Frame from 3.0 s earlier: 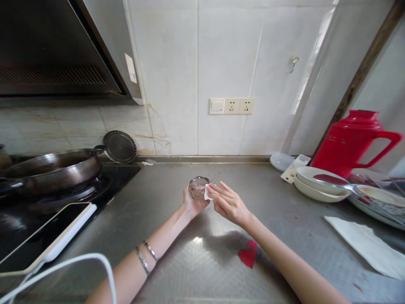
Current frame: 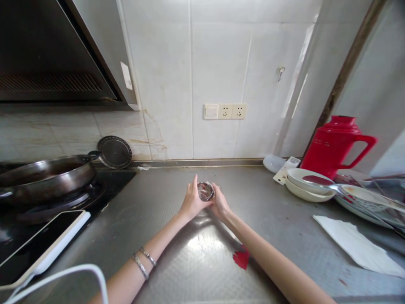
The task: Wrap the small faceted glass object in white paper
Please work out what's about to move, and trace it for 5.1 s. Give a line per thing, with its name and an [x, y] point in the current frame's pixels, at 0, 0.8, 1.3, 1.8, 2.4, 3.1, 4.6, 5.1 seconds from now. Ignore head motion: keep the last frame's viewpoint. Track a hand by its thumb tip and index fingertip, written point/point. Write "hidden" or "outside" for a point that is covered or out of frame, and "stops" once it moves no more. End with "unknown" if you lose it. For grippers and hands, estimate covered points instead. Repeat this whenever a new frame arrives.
left hand: [212, 203]/[197, 175] [211, 203]/[200, 183] [212, 197]/[200, 185] [210, 199]/[204, 184] [213, 203]/[206, 188] [211, 199]/[197, 184] [211, 200]/[199, 182] [214, 205]/[205, 186]

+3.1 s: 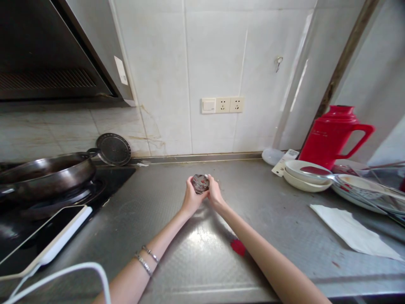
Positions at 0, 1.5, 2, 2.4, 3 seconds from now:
left hand: [208, 191]/[195, 177] [209, 192]/[196, 175] [212, 196]/[203, 179] [207, 191]/[192, 177] [212, 199]/[205, 180]

